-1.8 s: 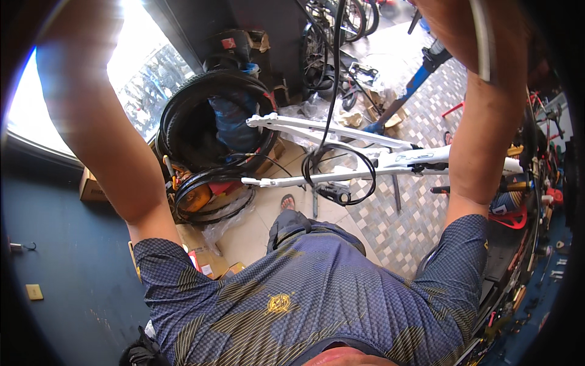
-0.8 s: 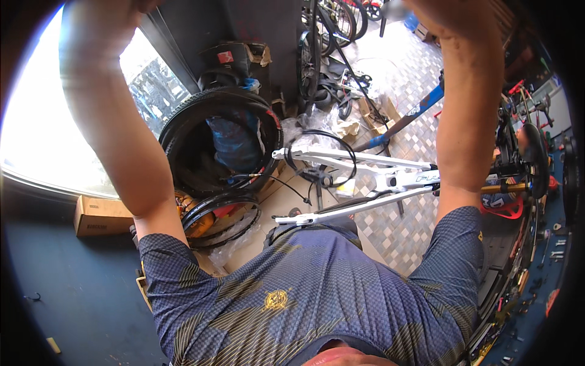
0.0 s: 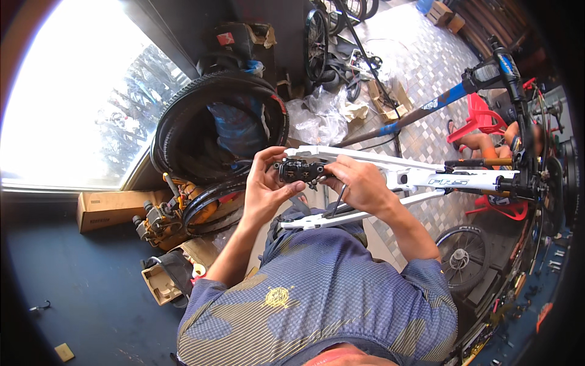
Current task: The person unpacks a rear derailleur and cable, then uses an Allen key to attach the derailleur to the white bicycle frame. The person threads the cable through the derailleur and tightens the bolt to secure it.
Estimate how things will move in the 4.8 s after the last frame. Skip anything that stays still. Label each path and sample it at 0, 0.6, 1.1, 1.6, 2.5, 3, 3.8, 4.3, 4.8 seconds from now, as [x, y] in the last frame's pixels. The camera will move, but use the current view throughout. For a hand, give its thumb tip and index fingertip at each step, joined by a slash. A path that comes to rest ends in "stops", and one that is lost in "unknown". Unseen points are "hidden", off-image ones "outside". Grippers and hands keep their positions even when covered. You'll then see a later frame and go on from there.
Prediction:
long L-shaped Allen key: [341, 195] [338, 194] [341, 108] [315, 116] [311, 124] [311, 123] [313, 125] [312, 128] [311, 133]
left hand: [302, 185]/[284, 151] [300, 182]/[305, 164] [308, 180]/[304, 163] [308, 177]/[305, 163] [306, 174]/[305, 162] [313, 178]/[305, 164] [311, 175]/[309, 163] [307, 173]/[308, 165] [302, 178]/[305, 169]
right hand: [327, 181]/[328, 169] [339, 182]/[331, 170] [347, 116]/[338, 109] [315, 138]/[315, 137] [315, 143]/[314, 144] [315, 143]/[314, 143] [319, 141]/[313, 143] [316, 144]/[311, 145] [315, 146]/[312, 146]

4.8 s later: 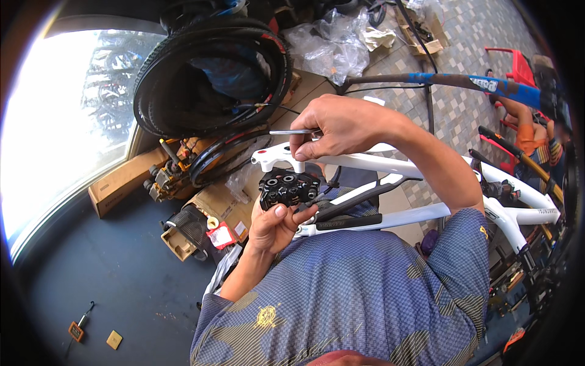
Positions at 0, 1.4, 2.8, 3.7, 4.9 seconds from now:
long L-shaped Allen key: [298, 132] [261, 125] [257, 103] [306, 95] [296, 93]
right hand: [301, 159]/[301, 150] [272, 142]/[269, 143] [284, 120]/[260, 114] [304, 46]/[296, 51] [289, 69]/[279, 72]

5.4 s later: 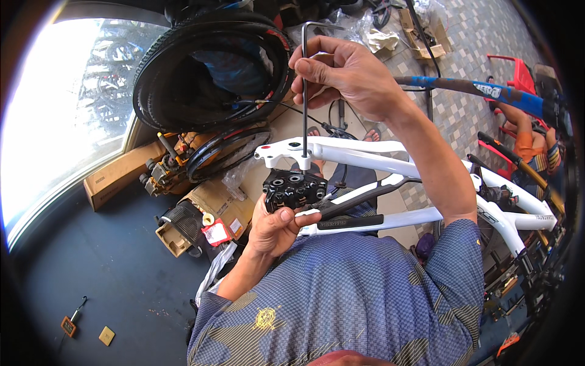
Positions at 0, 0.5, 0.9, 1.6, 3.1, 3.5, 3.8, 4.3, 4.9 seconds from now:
black brake caliper with coiled hose: [295, 189] [296, 188] [296, 188] [298, 187] [307, 186] stops
long L-shaped Allen key: [304, 88] [305, 88] [304, 87] [305, 73] [276, 86] [271, 86] [272, 85] [273, 85] [277, 84]
left hand: [288, 210]/[299, 176] [287, 208]/[297, 173] [289, 209]/[298, 172] [294, 209]/[300, 172] [312, 210]/[304, 162] [311, 207]/[304, 160] stops
right hand: [298, 64]/[293, 66] [296, 66]/[294, 74] [294, 79]/[295, 78] [293, 63]/[293, 66] [267, 78]/[268, 82] [262, 73]/[259, 80] [263, 84]/[266, 87] [266, 86]/[266, 86] [267, 89]/[269, 90]

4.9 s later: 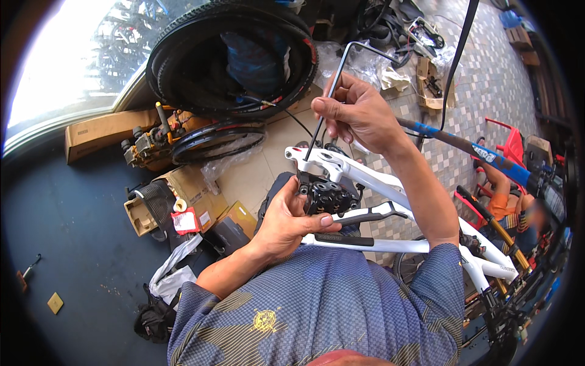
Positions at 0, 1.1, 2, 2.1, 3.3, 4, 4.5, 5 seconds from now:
long L-shaped Allen key: [329, 99] [332, 100] [329, 105] [327, 102] [360, 108] [349, 103] [349, 102] [354, 104]
left hand: [331, 217]/[323, 178] [329, 215]/[322, 174] [329, 218]/[320, 178] [330, 218]/[321, 178] [303, 200]/[316, 177] [295, 194]/[314, 176] [305, 192]/[318, 170] [309, 188]/[319, 170]
right hand: [320, 100]/[317, 100] [322, 102]/[313, 100] [318, 115]/[312, 115] [319, 115]/[312, 115] [351, 122]/[340, 121] [342, 129]/[336, 124] [338, 128]/[337, 125] [344, 127]/[342, 125]

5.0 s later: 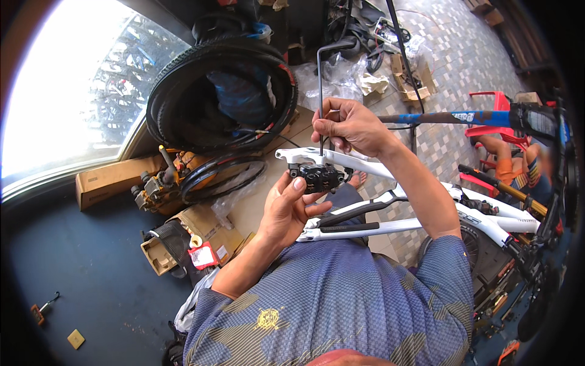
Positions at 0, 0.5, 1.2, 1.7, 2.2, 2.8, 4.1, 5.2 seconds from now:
long L-shaped Allen key: [321, 101] [322, 102] [316, 96] [321, 147] [327, 111] [321, 92] [334, 94] [341, 96]
left hand: [299, 178]/[309, 166] [273, 172]/[297, 179] [311, 74]/[305, 52] [360, 61]/[346, 39] [382, 60]/[372, 55] [310, 47]/[323, 47] [326, 33]/[341, 47] [371, 59]/[367, 56]
right hand: [317, 121]/[316, 121] [318, 122]/[315, 121] [310, 126]/[312, 123] [309, 130]/[313, 126] [316, 121]/[322, 122] [311, 127]/[326, 126] [312, 126]/[324, 120] [331, 102]/[331, 105]

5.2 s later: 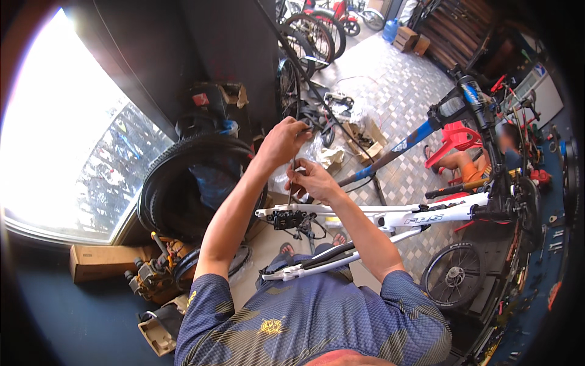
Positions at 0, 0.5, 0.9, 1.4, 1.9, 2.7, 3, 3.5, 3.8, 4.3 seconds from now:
long L-shaped Allen key: [293, 165] [295, 163] [289, 164] [285, 163] [289, 166] [289, 167] [290, 167] [276, 153] [269, 160] [268, 162]
left hand: [308, 132]/[305, 131] [282, 121]/[296, 127] [285, 132]/[292, 140] [284, 153]/[289, 159] [289, 159]/[295, 164] [288, 157]/[295, 163] [289, 157]/[297, 163] [280, 149]/[283, 151] [273, 157]/[275, 162] [269, 157]/[277, 162]
right hand: [287, 170]/[289, 173] [309, 132]/[315, 130] [295, 117]/[277, 131] [308, 112]/[293, 111] [270, 132]/[282, 121] [300, 98]/[292, 129] [285, 101]/[277, 121] [278, 114]/[274, 106] [268, 127]/[264, 125] [271, 122]/[261, 128]

